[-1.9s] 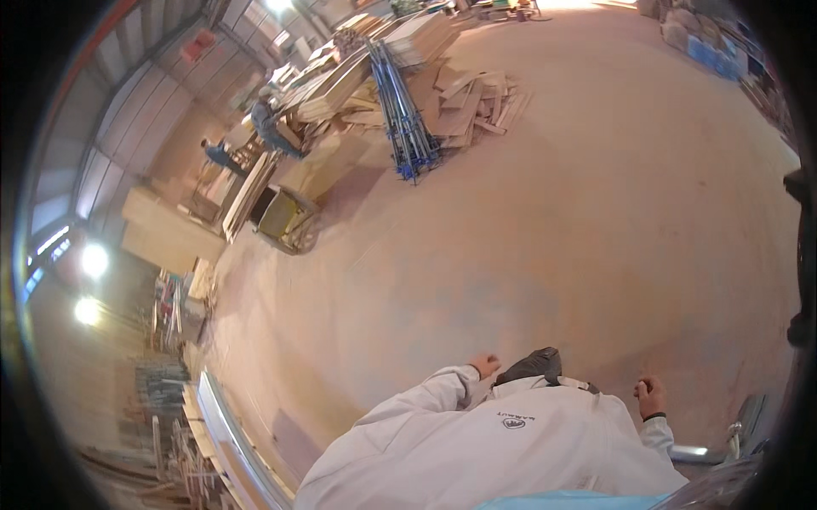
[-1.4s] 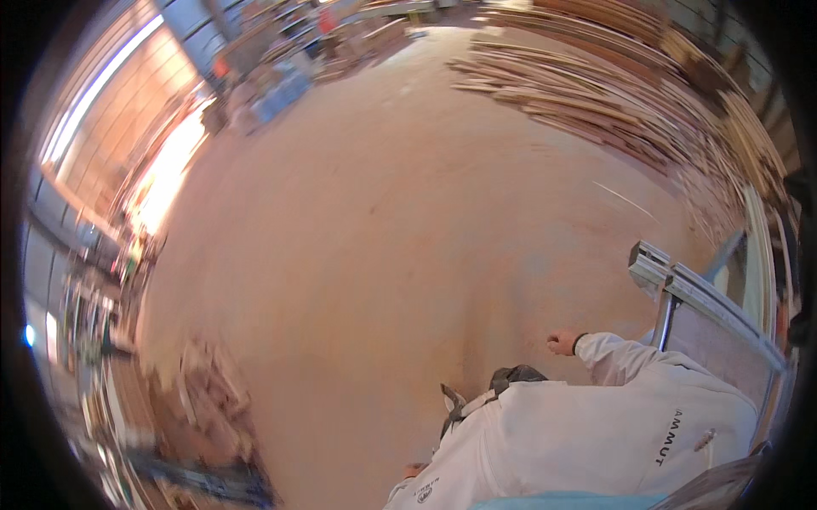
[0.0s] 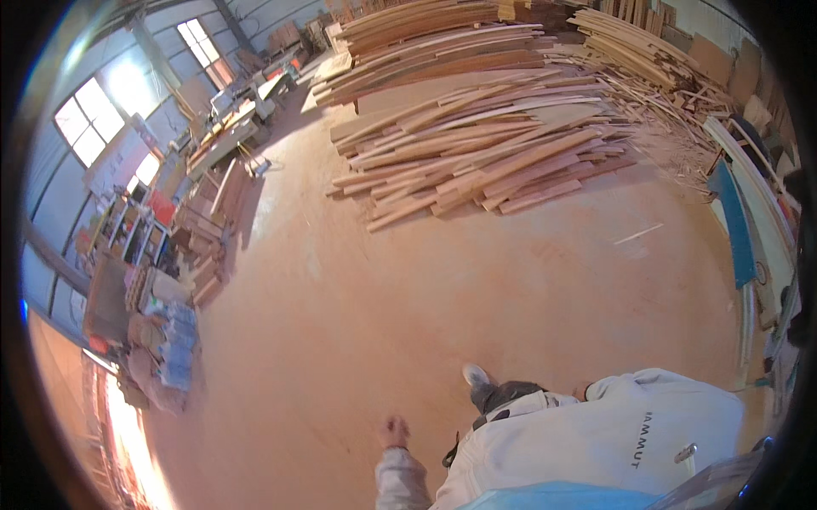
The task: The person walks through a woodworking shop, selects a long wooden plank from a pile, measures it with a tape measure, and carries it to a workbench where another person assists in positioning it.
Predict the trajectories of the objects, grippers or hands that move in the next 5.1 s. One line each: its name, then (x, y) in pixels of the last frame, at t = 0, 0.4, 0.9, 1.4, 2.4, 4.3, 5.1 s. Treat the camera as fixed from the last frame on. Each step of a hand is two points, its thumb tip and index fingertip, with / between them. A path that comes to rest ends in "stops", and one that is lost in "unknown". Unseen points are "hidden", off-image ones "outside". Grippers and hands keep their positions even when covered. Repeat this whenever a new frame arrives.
left hand: (397, 416)/(401, 418) (374, 427)/(377, 431) (256, 303)/(258, 306) (251, 305)/(251, 308) (242, 211)/(243, 212) (279, 125)/(279, 126) (294, 107)/(294, 109)
right hand: (570, 398)/(573, 398) (407, 282)/(412, 286) (386, 310)/(392, 311) (293, 218)/(296, 221) (287, 193)/(290, 196) (302, 132)/(302, 134) (317, 105)/(317, 108)

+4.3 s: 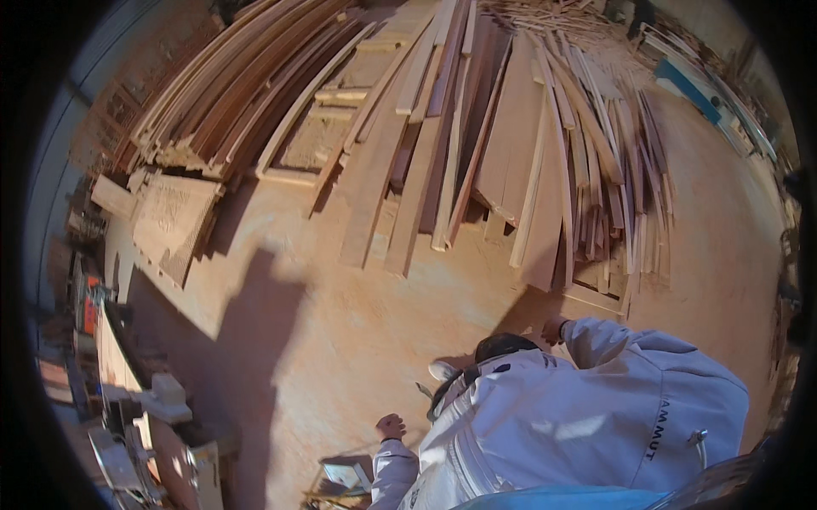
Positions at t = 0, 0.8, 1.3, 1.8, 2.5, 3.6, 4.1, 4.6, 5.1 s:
left hand: (397, 413)/(399, 413) (324, 345)/(327, 346) (317, 270)/(319, 273) (309, 266)/(311, 270) (304, 263)/(306, 268) (308, 268)/(310, 274) (304, 271)/(306, 277) (297, 283)/(299, 288) (298, 284)/(299, 290)
right hand: (545, 338)/(549, 340) (440, 272)/(444, 277) (437, 267)/(439, 274) (398, 257)/(403, 264) (405, 252)/(408, 259) (386, 238)/(390, 242) (379, 225)/(382, 229) (388, 236)/(391, 241) (429, 313)/(437, 315)

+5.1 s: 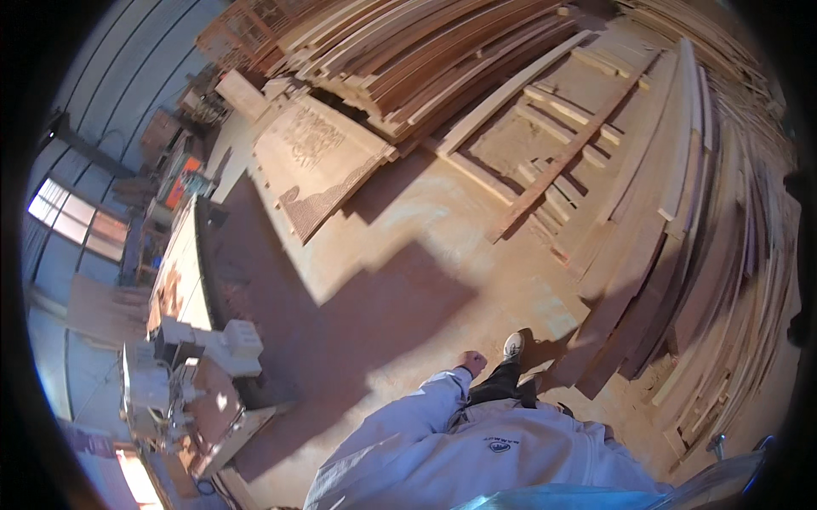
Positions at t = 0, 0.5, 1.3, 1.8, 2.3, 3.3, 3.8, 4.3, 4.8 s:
left hand: (482, 363)/(478, 367) (450, 371)/(448, 373) (367, 352)/(370, 355) (371, 284)/(371, 291) (373, 235)/(373, 241) (365, 212)/(365, 217) (364, 199)/(365, 203) (367, 197)/(366, 198) (414, 223)/(414, 226)
right hand: (583, 431)/(586, 433) (592, 389)/(590, 391) (513, 316)/(514, 320) (494, 251)/(493, 257) (515, 251)/(519, 256) (463, 225)/(471, 229) (438, 209)/(439, 214) (434, 255)/(435, 261) (418, 368)/(415, 369)

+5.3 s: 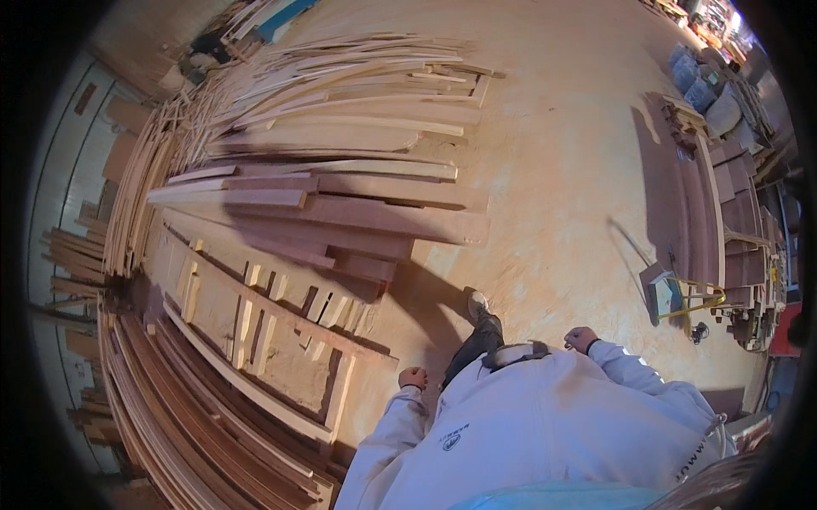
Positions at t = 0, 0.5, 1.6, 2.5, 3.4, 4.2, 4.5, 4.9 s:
left hand: (424, 368)/(426, 370) (458, 262)/(458, 265) (490, 167)/(491, 173) (498, 113)/(496, 118) (529, 126)/(530, 130) (514, 156)/(516, 159) (510, 161)/(515, 164) (521, 142)/(523, 147)
right hand: (568, 337)/(567, 339) (606, 273)/(604, 277) (605, 137)/(606, 141) (550, 69)/(551, 72) (526, 59)/(529, 62) (524, 67)/(527, 71) (521, 69)/(524, 72) (497, 75)/(501, 78)

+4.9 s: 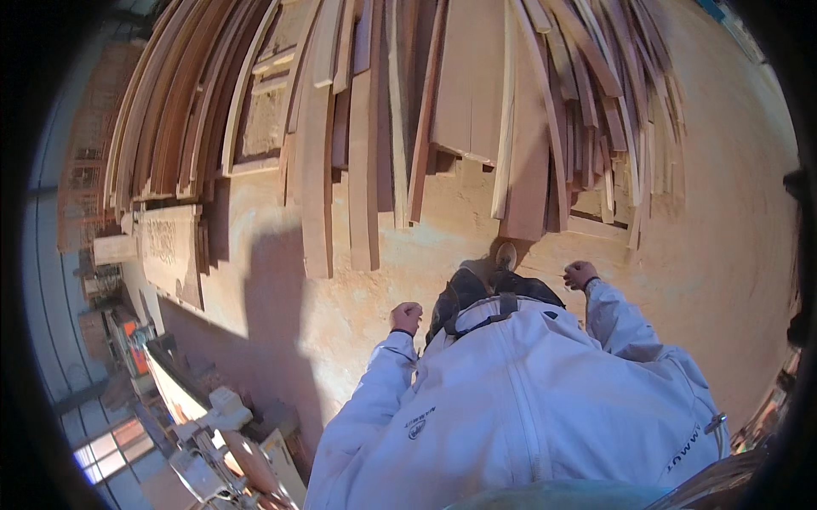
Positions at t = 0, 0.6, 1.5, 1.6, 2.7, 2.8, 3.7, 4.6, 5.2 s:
long reddish-brown wooden plank: (364, 140) (364, 140) (364, 140) (364, 140) (368, 152) (370, 158) (376, 141) (382, 169) (383, 125)
left hand: (420, 305)/(420, 306) (405, 311)/(405, 314) (378, 273)/(384, 281) (369, 272)/(379, 277) (359, 270)/(372, 267) (361, 270)/(373, 268) (371, 270)/(380, 268) (378, 267)/(385, 268) (382, 265)/(392, 263)
right hand: (567, 268)/(565, 272) (549, 268)/(549, 272) (469, 330)/(475, 332) (466, 343)/(471, 346) (468, 344)/(472, 347) (469, 344)/(473, 347) (472, 340)/(476, 344) (560, 367)/(569, 369) (524, 355)/(533, 358)

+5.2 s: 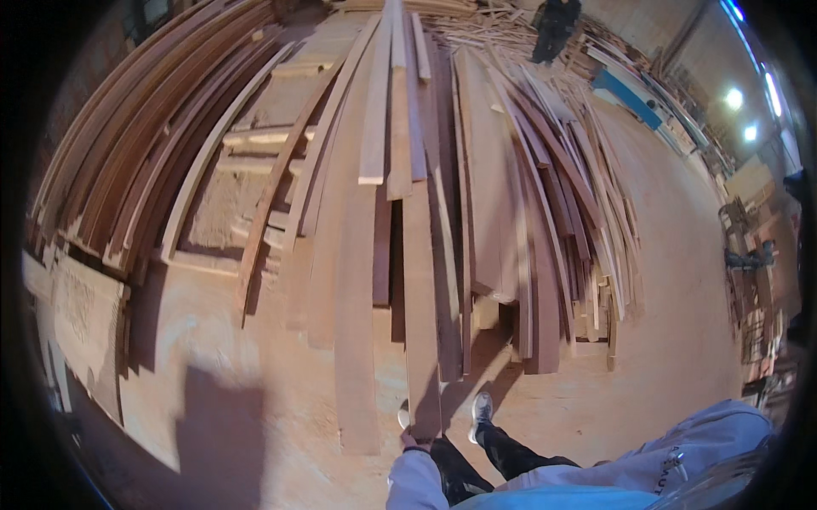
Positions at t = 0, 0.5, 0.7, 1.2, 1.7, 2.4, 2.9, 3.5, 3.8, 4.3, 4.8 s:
long reddish-brown wooden plank: (417, 255) (403, 258) (404, 252) (400, 251) (399, 243) (405, 252) (401, 248) (413, 228) (413, 228) (418, 230) (405, 246)
left hand: (404, 424)/(413, 420) (391, 425)/(403, 415) (387, 426)/(398, 419) (380, 433)/(391, 430) (376, 436)/(393, 429) (382, 430)/(402, 422) (379, 436)/(399, 428) (379, 449)/(404, 438) (383, 451)/(407, 438) (394, 446)/(407, 434) (390, 440)/(402, 428)
right hand: (585, 467)/(589, 467) (568, 485)/(571, 485) (567, 494)/(569, 494) (556, 497)/(558, 497) (548, 497)/(550, 497) (544, 502)/(546, 504) (551, 494)/(552, 496) (463, 439)/(453, 428) (426, 435)/(419, 421) (430, 434)/(425, 420) (454, 440)/(456, 429)

